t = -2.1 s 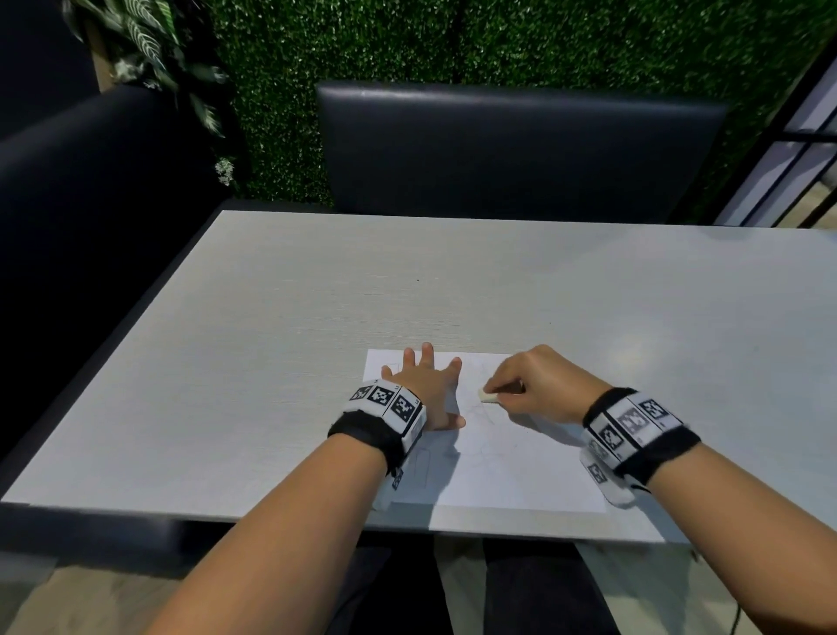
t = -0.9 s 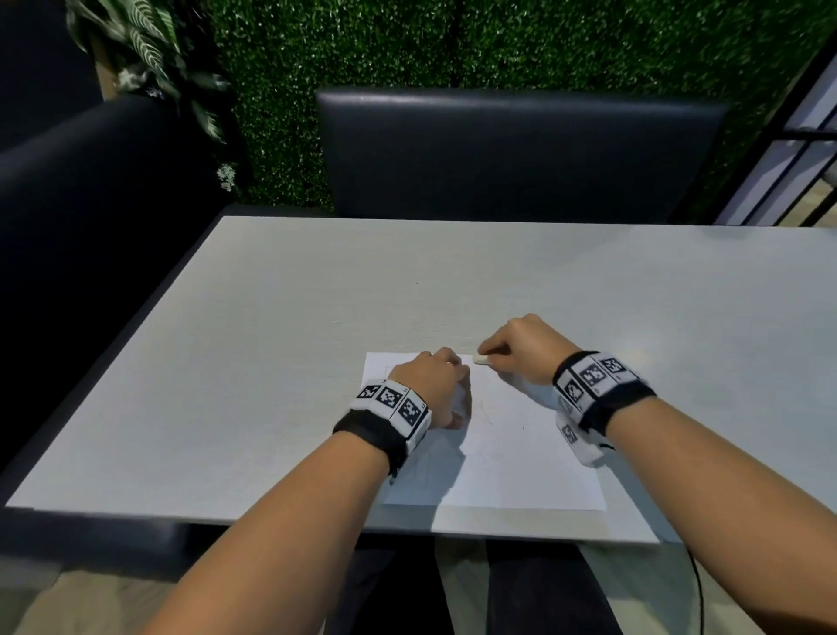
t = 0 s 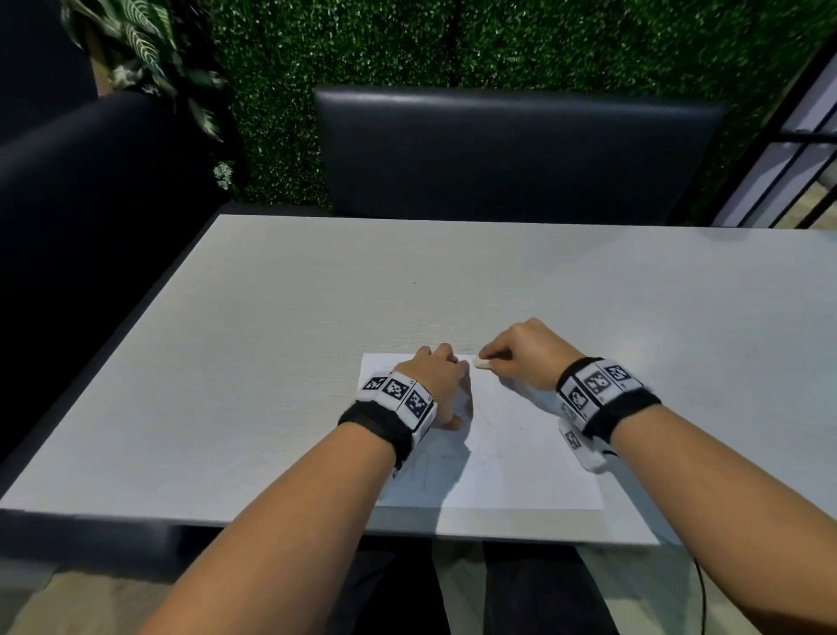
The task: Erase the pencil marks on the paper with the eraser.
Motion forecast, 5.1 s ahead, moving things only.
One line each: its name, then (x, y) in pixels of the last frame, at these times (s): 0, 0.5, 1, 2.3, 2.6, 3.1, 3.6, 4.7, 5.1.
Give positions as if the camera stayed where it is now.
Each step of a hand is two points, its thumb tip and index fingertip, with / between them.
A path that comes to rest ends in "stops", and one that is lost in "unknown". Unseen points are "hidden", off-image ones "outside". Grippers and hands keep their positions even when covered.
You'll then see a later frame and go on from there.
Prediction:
small white eraser: (483, 363) (491, 373) (493, 387) (502, 393) (502, 379) (508, 401) (504, 408) (507, 424) (506, 435)
left hand: (455, 427)/(455, 373) (457, 427)/(458, 375) (476, 404)/(470, 379) (467, 405)/(468, 371) (473, 405)/(470, 368) (465, 407)/(468, 371) (475, 407)/(470, 371) (467, 450)/(470, 371) (467, 451)/(470, 372)
right hand: (487, 359)/(481, 359) (499, 372)/(490, 369) (502, 386)/(492, 382) (506, 391)/(500, 387) (510, 377)/(502, 375) (514, 396)/(505, 395) (518, 406)/(503, 406) (521, 421)/(506, 422) (521, 432)/(505, 431)

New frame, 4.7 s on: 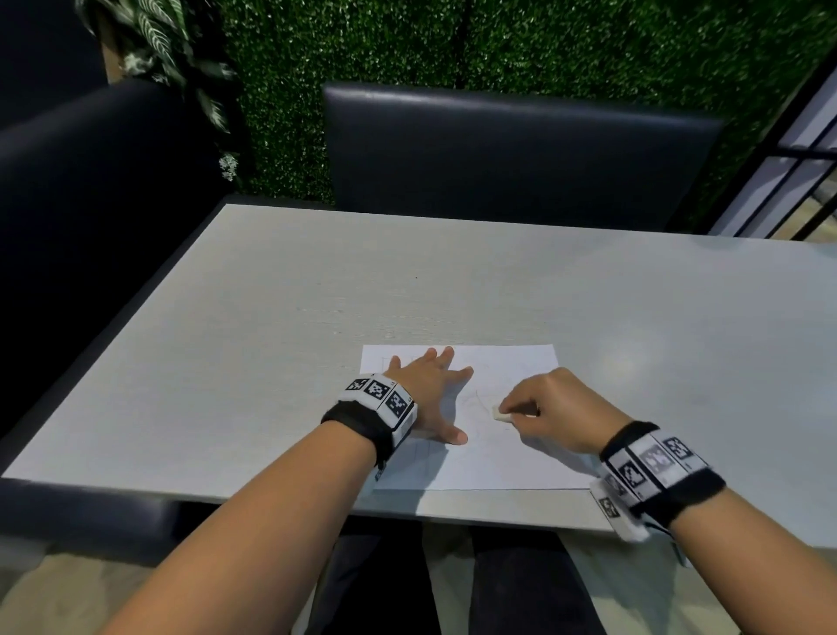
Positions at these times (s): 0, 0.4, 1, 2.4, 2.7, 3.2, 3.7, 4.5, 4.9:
small white eraser: (502, 415) (500, 425) (490, 389) (480, 384) (484, 402) (478, 386) (477, 390) (469, 387) (466, 389)
right hand: (516, 412)/(501, 413) (515, 423)/(500, 422) (497, 385)/(488, 384) (485, 379)/(478, 377) (484, 398)/(484, 400) (479, 383)/(476, 384) (478, 385)/(473, 384) (472, 383)/(471, 389) (467, 386)/(473, 397)

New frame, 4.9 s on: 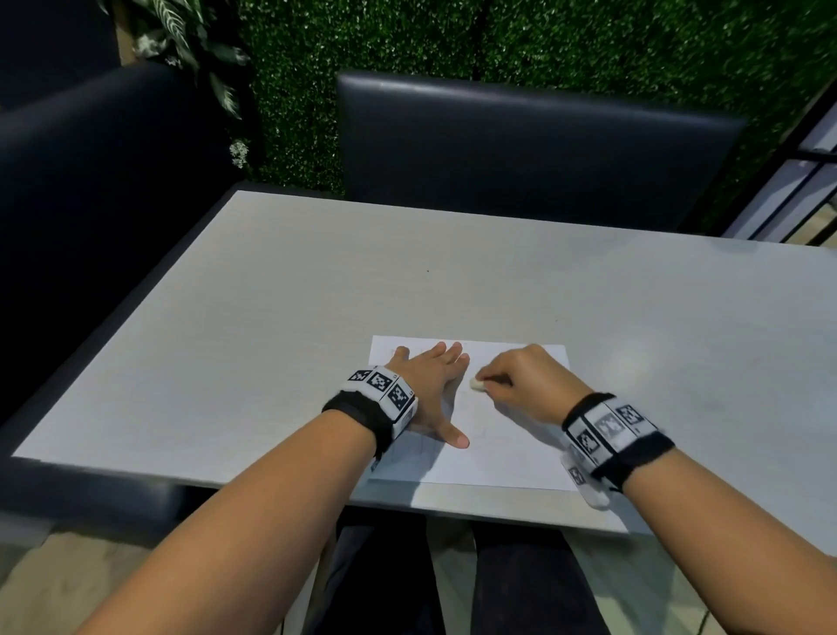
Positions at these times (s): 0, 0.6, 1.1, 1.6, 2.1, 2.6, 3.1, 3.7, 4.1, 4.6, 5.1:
small white eraser: (477, 385) (473, 392) (468, 412) (465, 424) (462, 405) (468, 387) (475, 390) (479, 413) (488, 416) (494, 417) (497, 406)
left hand: (465, 445)/(466, 352) (464, 444)/(461, 351) (466, 447)/(461, 352) (465, 444)/(461, 351) (465, 446)/(461, 351) (465, 446)/(462, 351) (465, 446)/(461, 350) (466, 446)/(462, 351) (466, 446)/(461, 351) (467, 446)/(462, 349) (452, 460)/(451, 376)
right hand: (478, 382)/(484, 393) (474, 390)/(471, 394) (482, 408)/(481, 418) (473, 423)/(464, 423) (468, 405)/(461, 404) (480, 386)/(468, 389) (483, 388)/(474, 389) (490, 411)/(484, 417) (497, 414)/(488, 419) (505, 414)/(494, 416) (503, 407)/(494, 405)

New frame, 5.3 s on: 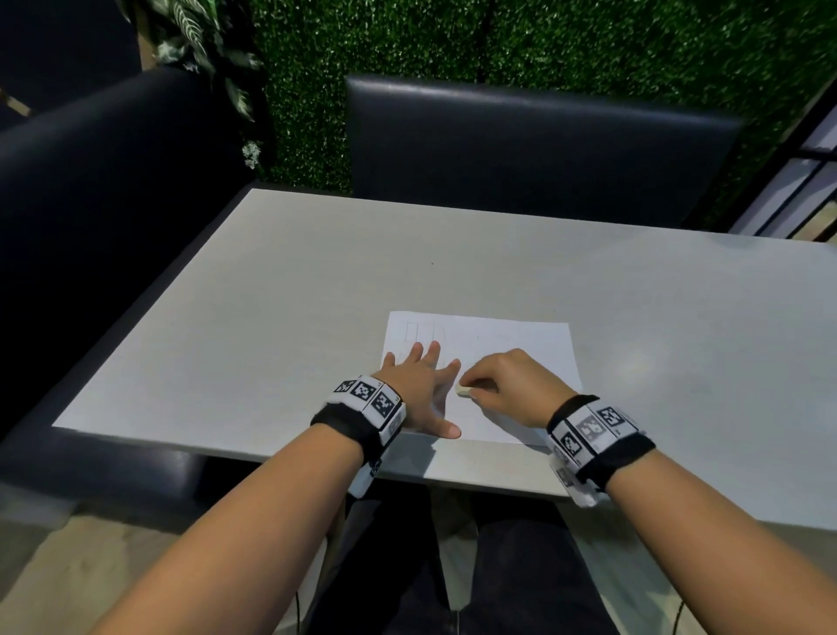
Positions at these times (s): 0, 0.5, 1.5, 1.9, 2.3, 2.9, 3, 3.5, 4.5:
small white eraser: (464, 390) (467, 394) (469, 396) (469, 389) (476, 387) (481, 421) (484, 422) (486, 401) (489, 384)
left hand: (456, 435)/(456, 358) (455, 435)/(456, 357) (455, 435)/(454, 356) (456, 435)/(455, 355) (455, 435)/(456, 357) (465, 424)/(464, 363) (463, 423)/(463, 364) (471, 418)/(464, 365) (475, 427)/(460, 366)
right hand: (467, 388)/(461, 390) (471, 395)/(465, 394) (472, 394)/(466, 392) (476, 386)/(468, 387) (480, 383)/(473, 383) (488, 417)/(479, 417) (487, 417)/(477, 413) (492, 399)/(483, 394) (495, 381)/(486, 376)

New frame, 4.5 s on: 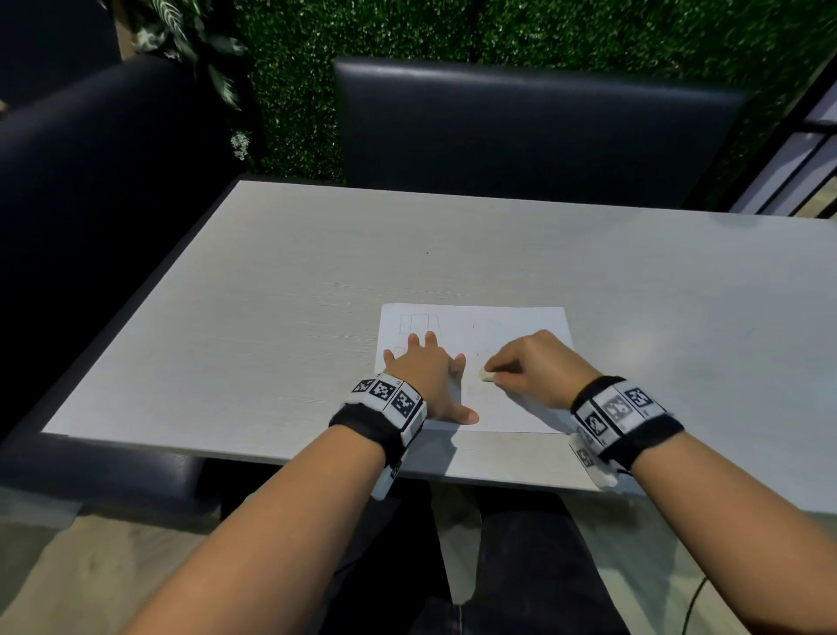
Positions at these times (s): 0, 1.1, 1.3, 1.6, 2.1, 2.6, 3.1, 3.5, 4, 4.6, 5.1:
small white eraser: (488, 376) (495, 412) (493, 374) (496, 408) (499, 404) (498, 381) (497, 371) (498, 377) (499, 372) (505, 414) (507, 412)
left hand: (475, 419)/(459, 357) (480, 413)/(481, 356) stops
right hand: (494, 372)/(485, 367) (502, 411)/(493, 407) (497, 372)/(491, 366) (502, 402)/(494, 400) (503, 401)/(497, 396) (503, 381)/(495, 376) (496, 370)/(495, 368) (498, 375)/(497, 374) (498, 369)/(498, 370) (510, 412)/(502, 407) (513, 408)/(503, 404)

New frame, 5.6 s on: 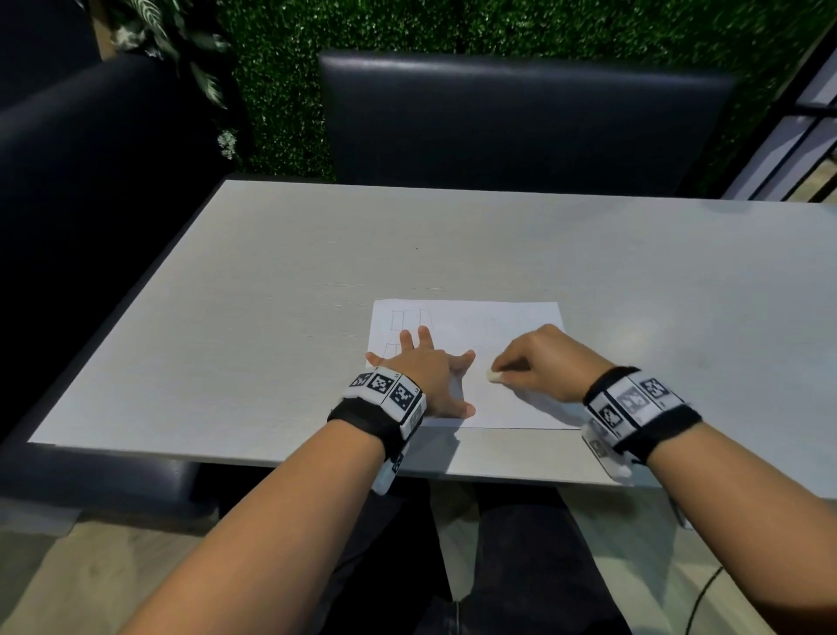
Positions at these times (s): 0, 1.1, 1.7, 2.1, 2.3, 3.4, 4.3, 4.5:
small white eraser: (494, 376) (505, 406) (503, 376) (505, 374) (507, 412) (507, 383) (503, 397) (503, 379)
right hand: (494, 375)/(493, 373) (508, 403)/(500, 399) (505, 372)/(500, 369) (506, 371)/(501, 368) (515, 410)/(503, 405) (510, 379)/(506, 383) (511, 393)/(501, 394) (508, 376)/(499, 376)

